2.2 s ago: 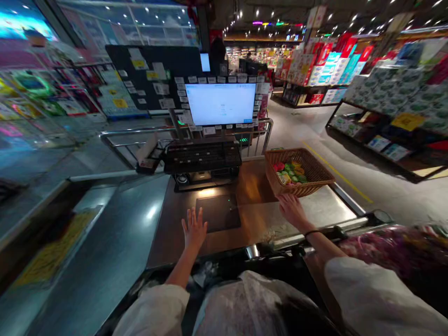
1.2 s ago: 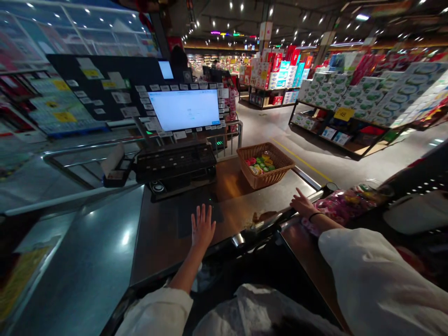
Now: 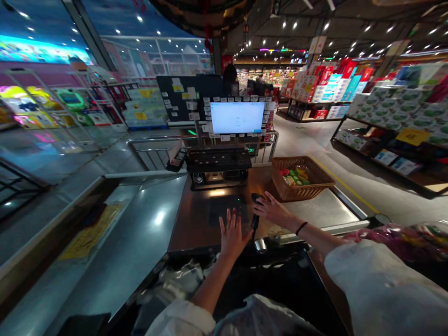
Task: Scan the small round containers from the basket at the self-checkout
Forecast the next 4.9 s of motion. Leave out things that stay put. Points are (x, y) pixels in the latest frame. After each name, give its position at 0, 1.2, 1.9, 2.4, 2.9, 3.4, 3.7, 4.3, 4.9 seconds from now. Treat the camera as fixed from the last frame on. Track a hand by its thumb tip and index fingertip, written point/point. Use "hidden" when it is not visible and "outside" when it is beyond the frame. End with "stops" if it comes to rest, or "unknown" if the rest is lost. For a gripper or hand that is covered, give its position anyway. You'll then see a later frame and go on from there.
black handheld barcode scanner: (257, 207) (240, 203) (262, 218) (275, 201) (300, 189) (308, 185) (309, 185) (304, 184) (266, 185)
small round yellow container: (289, 179) (289, 179) (289, 179) (289, 179) (289, 179) (289, 179) (288, 177) (292, 164) (237, 185)
left hand: (250, 230)/(241, 213) (243, 231)/(236, 219) (246, 235)/(241, 217) (250, 214)/(250, 197) (274, 187)/(274, 175) (290, 178)/(287, 172) (288, 181)/(287, 176) (292, 170)/(287, 162) (239, 185)/(236, 183)
right hand: (263, 213)/(253, 213) (240, 212)/(241, 208) (263, 228)/(265, 224) (281, 210)/(282, 205) (304, 196)/(305, 194) (310, 191)/(311, 190) (311, 191)/(313, 190) (306, 190)/(308, 189) (270, 192)/(270, 186)

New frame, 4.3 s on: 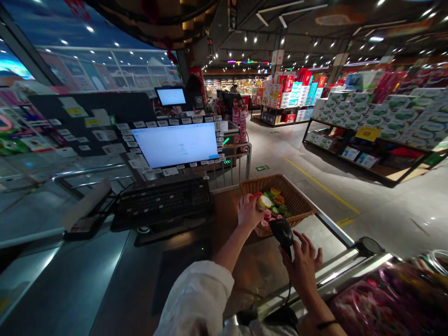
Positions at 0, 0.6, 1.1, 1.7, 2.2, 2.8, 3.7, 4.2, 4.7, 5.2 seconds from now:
black handheld barcode scanner: (283, 235) (230, 248) (204, 270) (201, 273) (187, 284) (183, 284) (180, 289) (178, 293) (180, 287) (178, 289)
small round yellow container: (264, 203) (186, 261) (176, 278) (170, 273) (167, 268) (163, 271) (161, 274) (160, 273) (160, 277) (160, 277)
left hand: (266, 212)/(258, 200) (184, 266)/(186, 252) (184, 294)/(172, 262) (172, 289)/(175, 256) (162, 276)/(173, 254) (159, 274)/(173, 253) (156, 276)/(171, 256) (155, 279)/(169, 257) (156, 282)/(170, 259) (157, 285)/(170, 259)
right hand: (286, 248)/(288, 241) (236, 263)/(236, 248) (211, 287)/(211, 271) (209, 288)/(206, 274) (197, 295)/(192, 281) (190, 295)/(190, 285) (187, 300)/(186, 286) (186, 303)/(184, 289) (187, 298)/(187, 284) (185, 299)/(184, 286)

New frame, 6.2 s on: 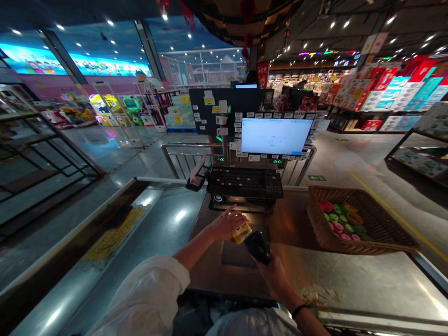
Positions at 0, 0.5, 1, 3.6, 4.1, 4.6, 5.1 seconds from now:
small round yellow container: (242, 232) (242, 233) (239, 231) (201, 228) (202, 227) (205, 229) (202, 217)
left hand: (238, 238)/(249, 221) (239, 240)/(249, 223) (237, 237)/(249, 221) (202, 229)/(202, 221) (204, 228)/(205, 217) (197, 230)/(210, 220) (197, 228)/(206, 214)
right hand: (256, 257)/(257, 253) (259, 258)/(258, 255) (255, 258)/(256, 247) (255, 257)/(260, 244) unknown

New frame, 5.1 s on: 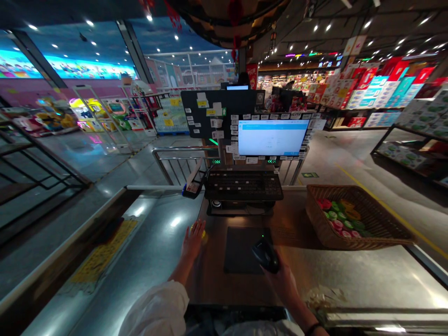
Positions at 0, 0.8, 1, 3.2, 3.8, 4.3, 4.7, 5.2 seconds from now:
black handheld barcode scanner: (265, 254) (275, 251) (282, 250) (374, 250) (342, 247) (280, 256) (263, 260) (263, 256)
small round pink container: hidden hidden hidden (336, 223) (312, 212) (249, 238) (235, 248) (235, 243)
left hand: (197, 237)/(205, 221) (227, 232)/(226, 217) (243, 231)/(242, 216) (348, 218)/(343, 211) (305, 217)/(307, 208) (245, 247)/(240, 236) (231, 260)/(226, 247) (240, 251)/(232, 240)
right hand: (266, 265)/(270, 250) (274, 261)/(279, 246) (281, 258)/(285, 245) (376, 257)/(386, 245) (343, 255)/(349, 242) (281, 265)/(281, 247) (263, 270)/(263, 255) (262, 267)/(264, 257)

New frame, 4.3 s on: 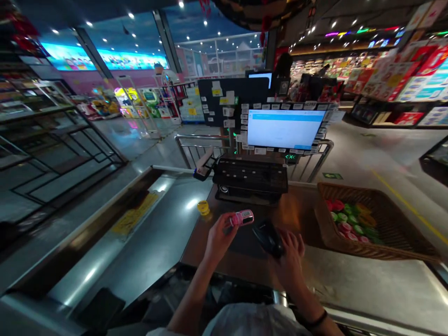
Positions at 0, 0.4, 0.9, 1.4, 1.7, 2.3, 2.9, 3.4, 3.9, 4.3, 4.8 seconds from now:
black handheld barcode scanner: (268, 239) (252, 240) (253, 237) stops
small round pink container: (242, 218) (229, 225) (231, 222) (235, 220) stops
left hand: (237, 226)/(235, 216) (223, 234)/(222, 224) (233, 229)/(228, 219) (232, 230)/(231, 217) (232, 229)/(231, 217) stops
right hand: (268, 247)/(271, 232) (251, 248)/(253, 236) (250, 245)/(255, 238) (248, 243)/(253, 238) (248, 243)/(253, 238) (247, 243)/(254, 239) (247, 244)/(254, 241) (248, 244)/(253, 241) (249, 245)/(253, 244) (247, 245)/(253, 241) (248, 243)/(254, 239)

